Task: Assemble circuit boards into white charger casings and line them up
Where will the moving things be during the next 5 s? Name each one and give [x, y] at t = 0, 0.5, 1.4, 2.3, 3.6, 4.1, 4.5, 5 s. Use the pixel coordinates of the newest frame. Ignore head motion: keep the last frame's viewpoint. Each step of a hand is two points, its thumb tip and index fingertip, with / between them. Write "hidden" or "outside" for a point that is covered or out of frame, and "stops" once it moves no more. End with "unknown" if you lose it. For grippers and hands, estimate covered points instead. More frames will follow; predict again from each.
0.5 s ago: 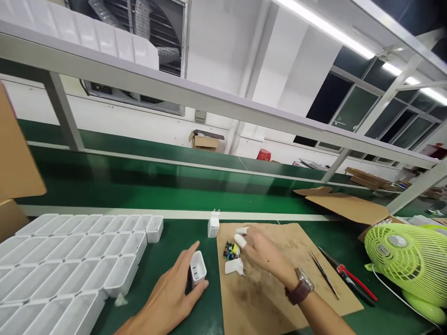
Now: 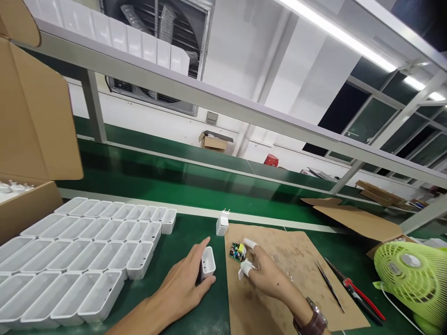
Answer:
white charger casing: [207, 263] [207, 262] [202, 249] [204, 251] [210, 260] [213, 256] stops
circuit board with white plug cap: [237, 252] [226, 240] [214, 247] [215, 250] [208, 251] stops
left hand: [207, 275]/[210, 239] [207, 275]/[207, 238] [195, 258]/[203, 227] [198, 258]/[206, 229] [211, 263]/[201, 229] [206, 255]/[201, 230] stops
right hand: [245, 268]/[243, 242] [234, 250]/[232, 226] [222, 261]/[222, 239] [225, 264]/[223, 240] [220, 264]/[209, 256] [219, 263]/[214, 251] [220, 267]/[210, 258] [218, 264]/[207, 253]

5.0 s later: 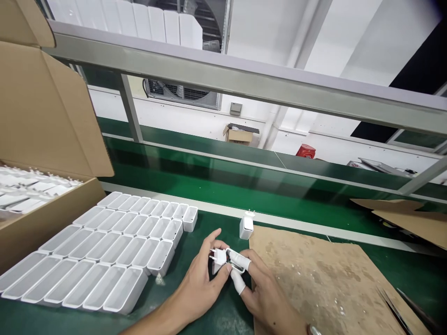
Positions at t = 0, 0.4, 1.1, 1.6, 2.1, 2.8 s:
white charger casing: [235, 262] [244, 271] [236, 265] [232, 273] [231, 273] [234, 279]
circuit board with white plug cap: [226, 258] [234, 256] [236, 248] [228, 261] [229, 258] [233, 263]
left hand: [226, 260]/[222, 231] [241, 289]/[228, 241] [228, 257]/[218, 228] [234, 262]/[229, 261] [233, 262]/[224, 249] [240, 275]/[236, 260]
right hand: [240, 274]/[227, 258] [245, 259]/[233, 258] [238, 265]/[242, 249] [224, 294]/[234, 242] [225, 292]/[235, 241] [223, 296]/[234, 243]

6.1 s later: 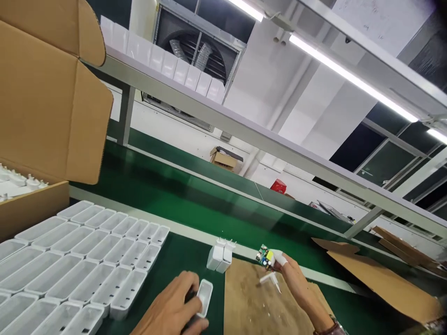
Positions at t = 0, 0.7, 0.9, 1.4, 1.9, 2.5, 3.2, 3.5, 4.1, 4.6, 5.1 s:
white charger casing: [203, 298] [193, 287] [194, 289] [197, 286] [209, 319] [204, 293] [208, 296] [208, 296] [213, 306] [210, 301] [212, 306]
circuit board with white plug cap: [266, 258] [212, 303] [211, 303] [230, 286] [236, 284] [225, 300] [229, 299] [228, 300] [209, 297] [209, 288] [211, 290]
left hand: [199, 312]/[195, 318] [194, 296]/[191, 302] [192, 296]/[196, 288] [186, 307]/[196, 257] outside/[213, 295] [188, 303]/[210, 272] [192, 301]/[214, 276] [194, 301]/[214, 274] [202, 306]/[210, 268] [208, 305]/[203, 259] [204, 290]/[201, 258]
right hand: [275, 252]/[264, 257] [211, 311]/[215, 282] [218, 326]/[216, 280] [233, 303]/[238, 271] [237, 300]/[245, 271] [225, 323]/[228, 289] [226, 321]/[227, 286] [225, 321]/[227, 286] [215, 321]/[210, 294] [215, 322]/[204, 303] [217, 326]/[203, 308]

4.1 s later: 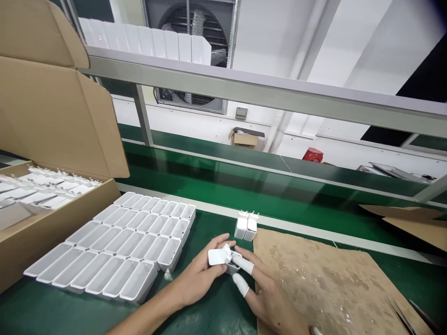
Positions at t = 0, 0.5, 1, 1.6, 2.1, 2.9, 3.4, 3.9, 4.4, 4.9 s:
white charger casing: [233, 263] [230, 260] [232, 265] [229, 265] [231, 265] [231, 265] [233, 266] [236, 267] [236, 265] [235, 277]
circuit board with white plug cap: [225, 256] [226, 251] [226, 253] [224, 253] [224, 253] [224, 253] [237, 238] [228, 244] [225, 254] [231, 267]
left hand: [226, 264]/[231, 235] [230, 263]/[222, 227] [224, 252]/[220, 226] [218, 242]/[219, 251] [223, 248]/[221, 233] [219, 246]/[224, 248] [238, 286]/[224, 230] [237, 284]/[234, 250] [226, 251]/[224, 235] [238, 293]/[235, 287]
right hand: [241, 276]/[232, 255] [241, 276]/[228, 262] [243, 280]/[228, 265] [240, 281]/[226, 257] [240, 282]/[226, 263] [240, 276]/[238, 258] [239, 266]/[233, 253] [244, 261]/[231, 263] [237, 276]/[238, 250] [225, 298]/[236, 247]

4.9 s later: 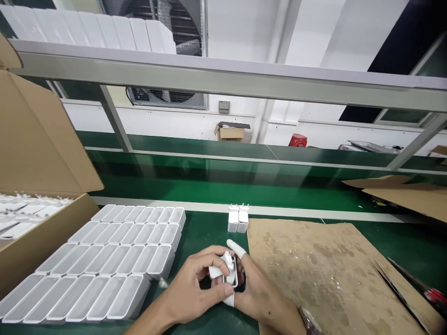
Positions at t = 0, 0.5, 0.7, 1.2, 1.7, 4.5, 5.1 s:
white charger casing: [229, 273] [231, 275] [230, 274] [229, 272] [216, 221] [223, 219] [223, 219]
white charger casing: [161, 262] [161, 262] [161, 262] [161, 262] [161, 262] hidden [214, 259]
circuit board with white plug cap: hidden [379, 201] [379, 201] [379, 201] [379, 201] [268, 241] [230, 262]
left hand: [232, 289]/[229, 283] [238, 290]/[231, 277] [235, 279]/[230, 279] [228, 285]/[229, 287] [218, 223]/[216, 218] unknown
right hand: [222, 295]/[229, 242] [227, 296]/[230, 241] [230, 292]/[230, 239] [223, 297]/[230, 238] [256, 240]/[254, 220] [275, 254]/[269, 219] [245, 271]/[235, 239]

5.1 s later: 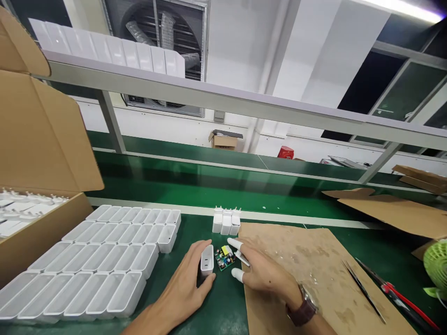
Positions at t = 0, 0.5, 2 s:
left hand: [207, 270]/[212, 241] [206, 271]/[208, 234] [205, 268]/[211, 237]

